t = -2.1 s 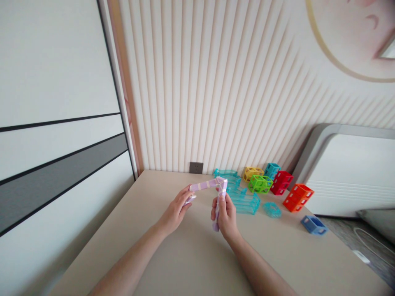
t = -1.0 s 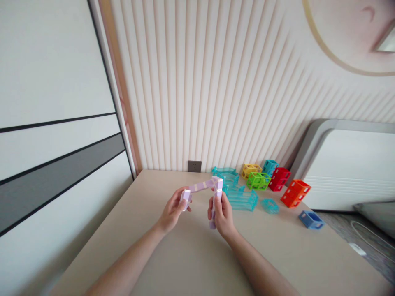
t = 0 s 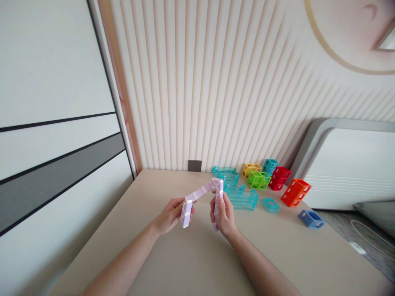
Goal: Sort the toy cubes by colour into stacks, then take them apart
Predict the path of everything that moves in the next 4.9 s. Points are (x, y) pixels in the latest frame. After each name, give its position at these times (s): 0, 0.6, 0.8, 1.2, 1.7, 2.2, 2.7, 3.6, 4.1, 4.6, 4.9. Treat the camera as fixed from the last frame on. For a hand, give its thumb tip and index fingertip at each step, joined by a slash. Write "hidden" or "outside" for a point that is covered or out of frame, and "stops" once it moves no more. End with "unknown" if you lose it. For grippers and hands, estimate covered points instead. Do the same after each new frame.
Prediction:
purple and white snake puzzle: (208, 187) (206, 190) (204, 194) (202, 186) (192, 191) (185, 195) (184, 193) (179, 189) (182, 195) stops
left hand: (188, 204)/(195, 205) (188, 207)/(196, 209) (187, 208)/(196, 219) (175, 190)/(188, 194) (185, 196)/(188, 191) (169, 187)/(174, 191) (177, 189)/(178, 186) (177, 192)/(179, 196) (176, 189)/(173, 205) (178, 189)/(176, 202) (177, 190)/(178, 200)
right hand: (219, 196)/(211, 194) (217, 200)/(212, 200) (219, 200)/(215, 202) (217, 195)/(213, 195) (206, 198)/(201, 200) (200, 206)/(199, 212) (201, 209)/(198, 206) (198, 211)/(194, 201) (205, 205)/(198, 197) (203, 205)/(199, 198) (200, 206)/(199, 197)

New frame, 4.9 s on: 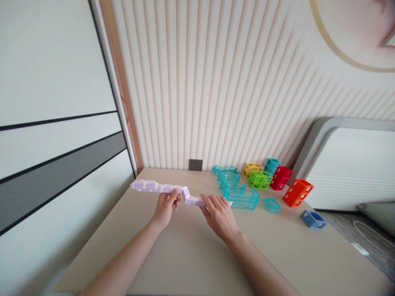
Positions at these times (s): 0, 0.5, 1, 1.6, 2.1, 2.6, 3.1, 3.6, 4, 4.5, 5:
purple and white snake puzzle: (185, 193) (188, 194) (189, 203) (188, 200) (188, 200) (188, 209) (190, 208) (188, 200) (188, 197) (204, 188) (222, 198)
left hand: (179, 189)/(179, 199) (182, 191)/(179, 205) (182, 191)/(176, 206) (190, 197)/(191, 202) (189, 198)/(192, 200) (185, 194)/(183, 208) (187, 196)/(186, 208) (189, 198)/(187, 208) (185, 194)/(184, 190) (168, 183)/(163, 182) (178, 190)/(174, 186)
right hand: (201, 205)/(201, 196) (205, 205)/(197, 198) (203, 206)/(196, 201) (202, 206)/(197, 198) (198, 208)/(198, 200) (193, 218)/(192, 204) (195, 214)/(195, 209) (197, 209)/(199, 211) (202, 203)/(201, 198) (220, 194)/(214, 185) (201, 206)/(200, 198)

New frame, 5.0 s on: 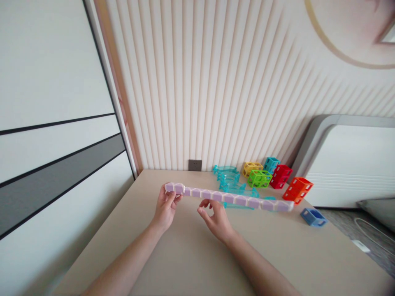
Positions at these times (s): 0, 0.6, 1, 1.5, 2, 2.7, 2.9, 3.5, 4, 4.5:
purple and white snake puzzle: (221, 197) (239, 206) (250, 204) (251, 203) (243, 184) (255, 195) (258, 206) (259, 214) (249, 228) (248, 235)
left hand: (177, 191)/(173, 187) (179, 191)/(185, 187) (189, 196)/(192, 193) (193, 202)/(199, 198) (195, 211)/(204, 208) (196, 206)/(201, 203) (195, 205)/(202, 204) (194, 211)/(203, 198) (190, 203)/(197, 213) (200, 210)/(200, 211)
right hand: (200, 207)/(199, 198) (211, 200)/(212, 194) (212, 202)/(217, 185) (214, 202)/(215, 191) (221, 199)/(223, 181) (220, 201)/(223, 184) (212, 207)/(215, 187) (208, 208)/(210, 200) (209, 211)/(208, 203) (204, 215)/(204, 206)

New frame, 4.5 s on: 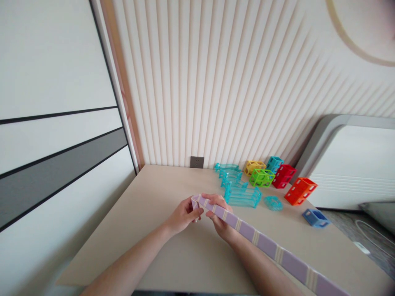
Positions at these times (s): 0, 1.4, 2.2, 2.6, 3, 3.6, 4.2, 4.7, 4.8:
purple and white snake puzzle: (253, 235) (261, 226) (260, 188) (252, 190) (257, 199) (259, 208) (268, 223) (275, 233) (273, 233)
left hand: (203, 208)/(202, 209) (198, 201)/(203, 201) (200, 210)/(204, 198) (197, 207)/(200, 202) (198, 209)/(199, 202) (200, 216)/(201, 213) unknown
right hand: (208, 213)/(208, 204) (211, 206)/(211, 199) (215, 196)/(212, 195) (211, 201)/(208, 197) (214, 202)/(209, 212) (193, 262)/(206, 253) (205, 220)/(210, 224) (213, 206)/(216, 209) (241, 208)/(240, 210)

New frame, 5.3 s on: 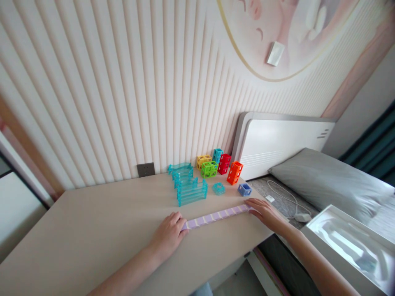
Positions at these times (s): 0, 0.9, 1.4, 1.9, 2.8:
left hand: (186, 229)/(187, 229) (176, 230)/(183, 224) (169, 231)/(179, 226) (142, 213)/(148, 212) (137, 217)/(142, 218)
right hand: (249, 209)/(244, 202) (249, 197)/(247, 190) (241, 191)/(238, 185) unknown

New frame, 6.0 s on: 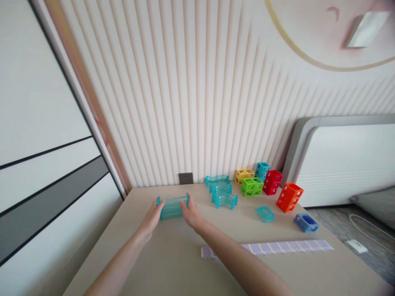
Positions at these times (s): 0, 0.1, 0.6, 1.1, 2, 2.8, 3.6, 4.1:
stack of teal straight tracks: (173, 204) (171, 205) (168, 197) (163, 198) (141, 222) stops
teal curved track: (225, 200) (225, 200) (225, 200) (225, 200) (223, 200) (220, 198) (187, 198) (190, 201)
left hand: (163, 200)/(163, 197) (163, 198)/(162, 194) (165, 186)/(165, 184) unknown
right hand: (180, 201)/(184, 193) (180, 198)/(184, 191) (182, 189)/(184, 183) (180, 190)/(185, 183) (213, 191)/(212, 184) (223, 205)/(225, 193) (188, 193)/(192, 188) (210, 185)/(213, 178)

